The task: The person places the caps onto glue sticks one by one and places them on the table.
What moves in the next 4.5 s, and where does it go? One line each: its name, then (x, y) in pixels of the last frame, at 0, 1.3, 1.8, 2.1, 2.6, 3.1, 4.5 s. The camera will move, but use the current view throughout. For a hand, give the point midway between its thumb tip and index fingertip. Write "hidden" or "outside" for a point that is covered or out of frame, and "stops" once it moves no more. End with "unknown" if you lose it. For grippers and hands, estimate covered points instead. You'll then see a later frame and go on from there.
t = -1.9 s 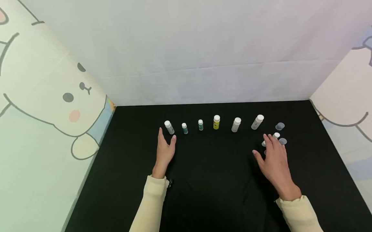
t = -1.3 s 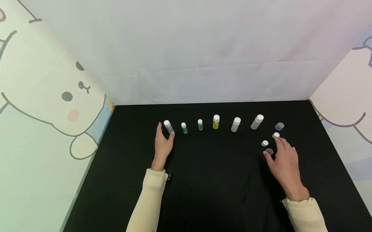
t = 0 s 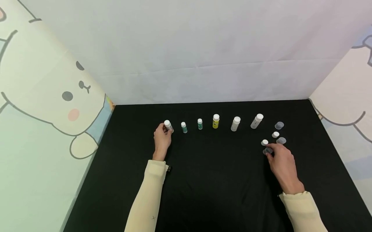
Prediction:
white glue stick: (169, 126) (178, 136) (184, 139) (187, 140) (193, 144) (196, 146) (203, 152)
clear plastic cap: (268, 151) (262, 149) (257, 148) (252, 148) (244, 149) (238, 149) (220, 149)
left hand: (169, 127) (179, 137) (185, 140) (188, 142) (194, 145) (197, 147) (204, 154)
right hand: (270, 151) (266, 149) (260, 149) (255, 149) (246, 150) (241, 150) (222, 151)

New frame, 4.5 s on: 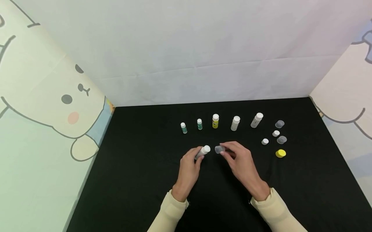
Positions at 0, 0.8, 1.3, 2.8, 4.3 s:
white glue stick: (203, 152) (205, 154) (205, 155) (207, 158) (193, 155)
clear plastic cap: (220, 150) (217, 150) (215, 151) (213, 155) (197, 150)
left hand: (204, 154) (207, 156) (208, 157) (210, 161) (195, 157)
right hand: (222, 151) (219, 152) (216, 153) (214, 156) (197, 150)

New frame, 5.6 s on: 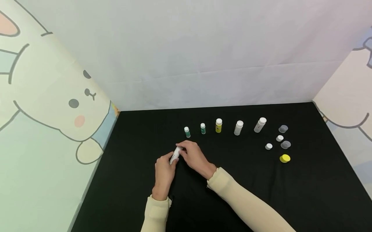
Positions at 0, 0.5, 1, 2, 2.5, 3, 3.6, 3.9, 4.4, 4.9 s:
white glue stick: (175, 156) (172, 153) (169, 153) (170, 153) (170, 152) (170, 150) (170, 148) (169, 153) stops
clear plastic cap: (178, 149) (174, 146) (171, 146) stops
left hand: (176, 157) (172, 155) (169, 157) (169, 157) (169, 157) (168, 154) (174, 150) (178, 150) (183, 147) (186, 147)
right hand: (177, 149) (171, 147) (169, 147) (169, 147) (170, 146) (175, 147) (186, 148) (191, 148) (205, 148) (219, 146)

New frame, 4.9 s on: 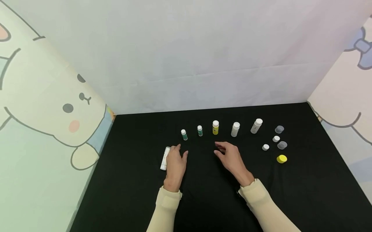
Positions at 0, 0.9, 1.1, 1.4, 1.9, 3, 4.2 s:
left hand: (183, 150) (185, 146) (186, 146) (185, 144) (185, 139) (186, 136) (191, 139)
right hand: (217, 148) (239, 144) (243, 144) (250, 143) (262, 143) (266, 147) (266, 146)

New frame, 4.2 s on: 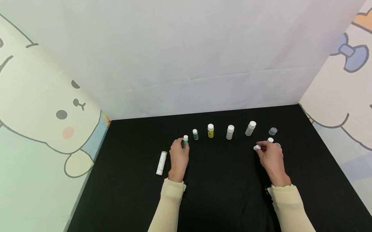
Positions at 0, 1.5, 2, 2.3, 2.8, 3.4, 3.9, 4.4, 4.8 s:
small green glue stick: (185, 141) (190, 150) (189, 152) (188, 154) (189, 156) (189, 157) (190, 159) (188, 161) (189, 163)
small white cap: (257, 148) (241, 145) (233, 146) (229, 146) (218, 148) (210, 149) (206, 151) (200, 153) (197, 157)
left hand: (186, 143) (191, 151) (190, 154) (189, 156) (190, 158) (190, 160) (191, 162) (190, 164) (190, 166)
right hand: (260, 148) (244, 145) (236, 145) (231, 146) (219, 147) (210, 149) (206, 151) (200, 155) (197, 158)

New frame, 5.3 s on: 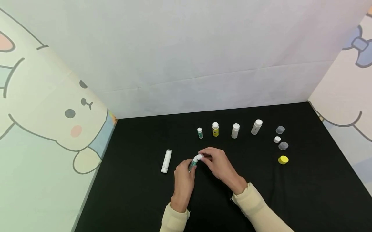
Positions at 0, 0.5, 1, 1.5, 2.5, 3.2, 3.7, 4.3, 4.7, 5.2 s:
small green glue stick: (194, 163) (195, 164) (196, 166) (199, 166) (193, 164) (185, 165) (181, 164) (179, 164) stops
small white cap: (199, 157) (199, 159) (200, 161) (201, 162) (195, 160) (188, 158) (183, 157) (180, 157) stops
left hand: (195, 166) (197, 167) (198, 168) (201, 171) (196, 168) (184, 166) (179, 167) (175, 166) (175, 167) (176, 171)
right hand: (200, 158) (201, 159) (200, 162) (201, 162) (195, 161) (186, 159) (181, 157) (178, 157) stops

